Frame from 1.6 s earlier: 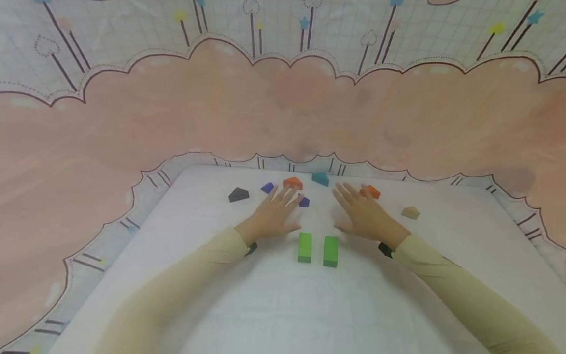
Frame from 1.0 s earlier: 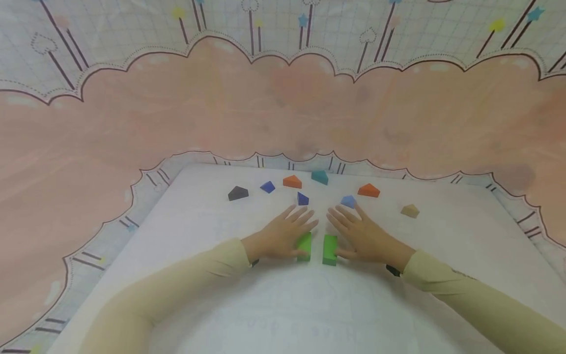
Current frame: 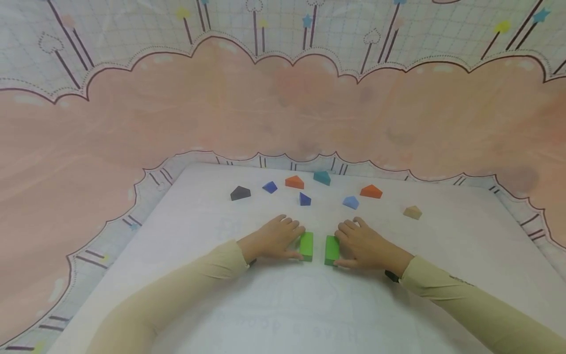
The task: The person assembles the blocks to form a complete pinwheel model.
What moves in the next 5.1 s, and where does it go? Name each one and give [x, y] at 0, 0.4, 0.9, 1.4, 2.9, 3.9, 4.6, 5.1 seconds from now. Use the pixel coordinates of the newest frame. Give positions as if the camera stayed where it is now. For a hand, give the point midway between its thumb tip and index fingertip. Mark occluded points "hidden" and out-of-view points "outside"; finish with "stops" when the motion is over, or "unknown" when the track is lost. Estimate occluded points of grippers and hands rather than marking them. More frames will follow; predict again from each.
green rectangular block: [307, 247] [307, 247] [310, 251] [317, 257] [322, 258] stops
green rectangular block: [332, 250] [333, 248] [333, 238] [331, 236] [327, 234] stops
left hand: [298, 245] [297, 246] [302, 251] [308, 256] [311, 258] stops
right hand: [328, 249] [331, 248] [331, 239] [329, 235] [325, 237] stops

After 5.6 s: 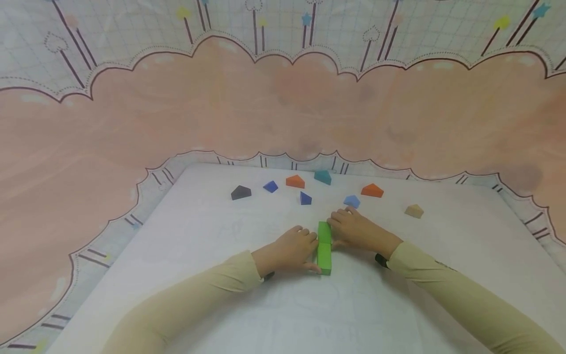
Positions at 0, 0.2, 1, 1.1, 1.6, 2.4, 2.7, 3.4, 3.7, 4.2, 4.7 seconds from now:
small dark blue block: [305, 199] [305, 199] [305, 199] [305, 199] [305, 199] [305, 199] [306, 198] [318, 207] [326, 212] stops
right hand: [322, 236] [322, 236] [323, 235] [323, 235] [326, 230] [300, 198] [297, 197] [311, 207] [319, 213] stops

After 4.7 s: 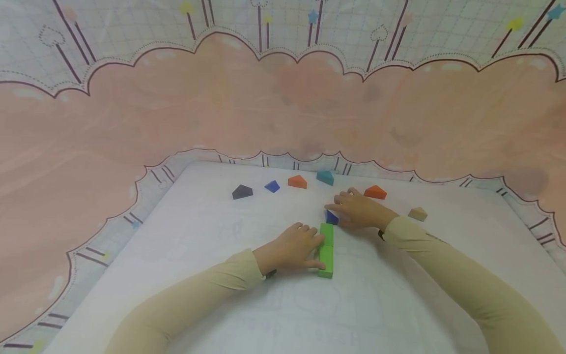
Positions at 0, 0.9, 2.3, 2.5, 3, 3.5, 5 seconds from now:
orange angular block: [376, 193] [376, 193] [376, 193] [376, 193] [376, 193] [373, 193] [355, 219]
right hand: [325, 216] [321, 220] [336, 203] [348, 195] [366, 193] [369, 193] [350, 217]

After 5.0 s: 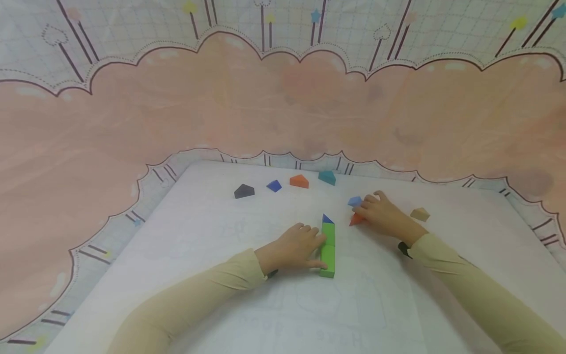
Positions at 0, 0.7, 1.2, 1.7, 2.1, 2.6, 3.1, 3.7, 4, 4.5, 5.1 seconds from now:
orange angular block: [357, 218] [344, 220] [342, 220] [343, 221] [343, 220] [338, 221] stops
right hand: [352, 216] [340, 215] [340, 214] [336, 219] [336, 220] [329, 221] [330, 220] [328, 221] [328, 221] [328, 221] [335, 213]

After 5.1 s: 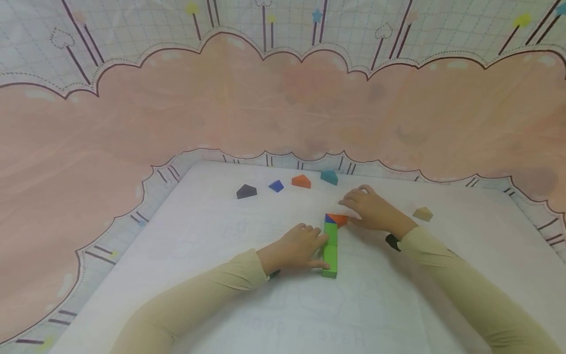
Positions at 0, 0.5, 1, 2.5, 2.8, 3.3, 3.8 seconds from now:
small light blue block: [358, 200] [358, 200] [357, 201] [339, 205] [333, 206] stops
right hand: [337, 213] [357, 202] [354, 202] [338, 206] [332, 205] stops

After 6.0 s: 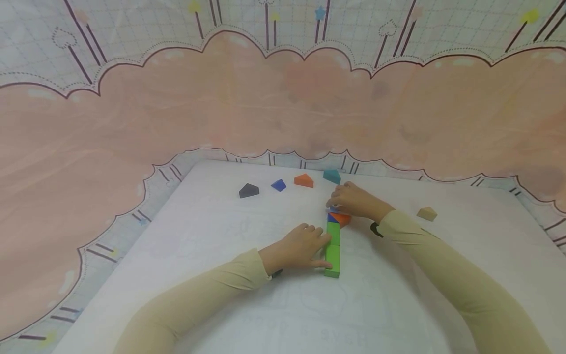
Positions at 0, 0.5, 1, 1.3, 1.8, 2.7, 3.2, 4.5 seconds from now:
teal angular block: [332, 176] [332, 176] [332, 176] [332, 176] [332, 176] [332, 177] [333, 183] [340, 202]
right hand: [326, 211] [324, 212] [324, 209] [329, 199] [327, 183] [327, 178] [329, 185] [334, 203]

